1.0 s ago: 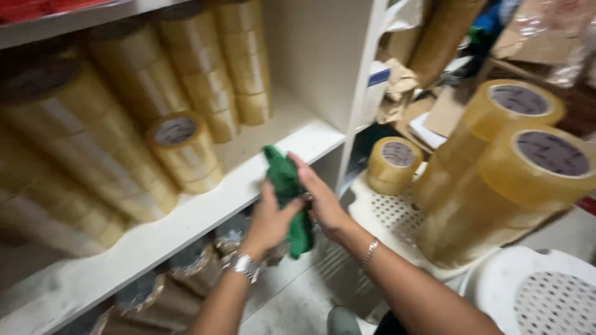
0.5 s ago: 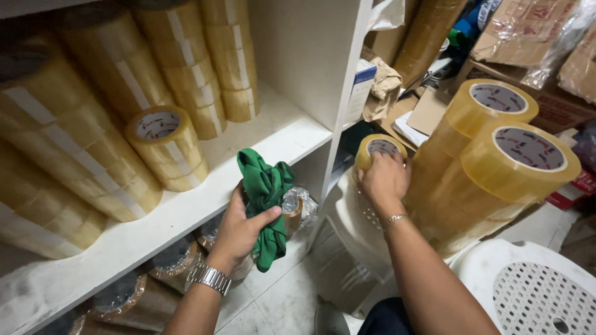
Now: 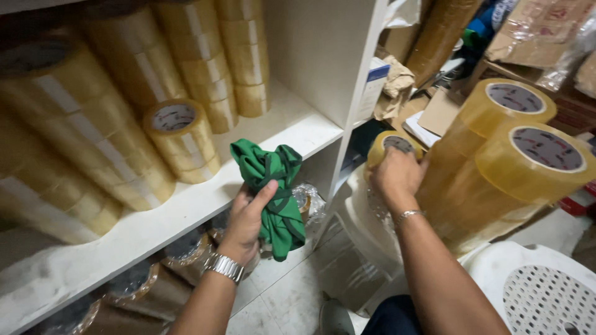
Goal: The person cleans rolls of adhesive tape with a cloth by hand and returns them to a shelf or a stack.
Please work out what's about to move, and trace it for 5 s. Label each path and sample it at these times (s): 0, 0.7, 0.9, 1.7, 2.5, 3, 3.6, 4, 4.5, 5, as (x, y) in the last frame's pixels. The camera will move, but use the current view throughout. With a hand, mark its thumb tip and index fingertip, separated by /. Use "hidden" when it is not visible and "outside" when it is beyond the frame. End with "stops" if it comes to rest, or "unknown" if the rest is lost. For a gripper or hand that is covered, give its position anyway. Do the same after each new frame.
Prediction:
green cloth: (273, 194) (254, 187) (247, 172) (260, 175) (237, 151) (253, 137) (257, 123) (282, 149) (281, 154) (279, 159)
roll of clear yellowish tape: (395, 153) hidden hidden (235, 180) (226, 183) (238, 169) (243, 155) (244, 165) (235, 159) (238, 169)
left hand: (275, 188)/(269, 175) (240, 179)/(249, 163) (259, 177)/(261, 162) (253, 196)/(246, 169) (220, 183)/(247, 164) (230, 166)/(265, 144) (230, 143)/(255, 141) (212, 151)/(269, 166) (219, 134)/(263, 166) (231, 143)/(264, 182)
right hand: (382, 165)/(384, 167) (300, 199)/(281, 179) (238, 245)/(246, 161) (274, 217)/(249, 182) (239, 175)/(230, 149) (250, 163)/(247, 142) (255, 144)/(250, 121) (269, 144)/(265, 121) (272, 145)/(266, 121) (269, 149)/(260, 128)

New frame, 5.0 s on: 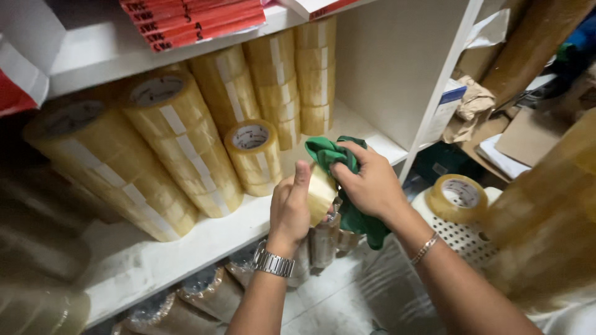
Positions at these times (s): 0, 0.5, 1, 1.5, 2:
green cloth: (346, 181) (357, 197) (362, 200) (363, 198) (339, 221)
roll of clear yellowish tape: (319, 195) (318, 205) (322, 204) (312, 180) (295, 165)
left hand: (306, 165)/(332, 203) (283, 158)/(331, 202) (283, 162)/(336, 198) (268, 174)/(305, 170) (288, 175)/(289, 154)
right hand: (338, 171)/(329, 150) (338, 177)/(332, 178) (347, 175)/(345, 177) (347, 172)/(337, 180) (324, 183)/(316, 192)

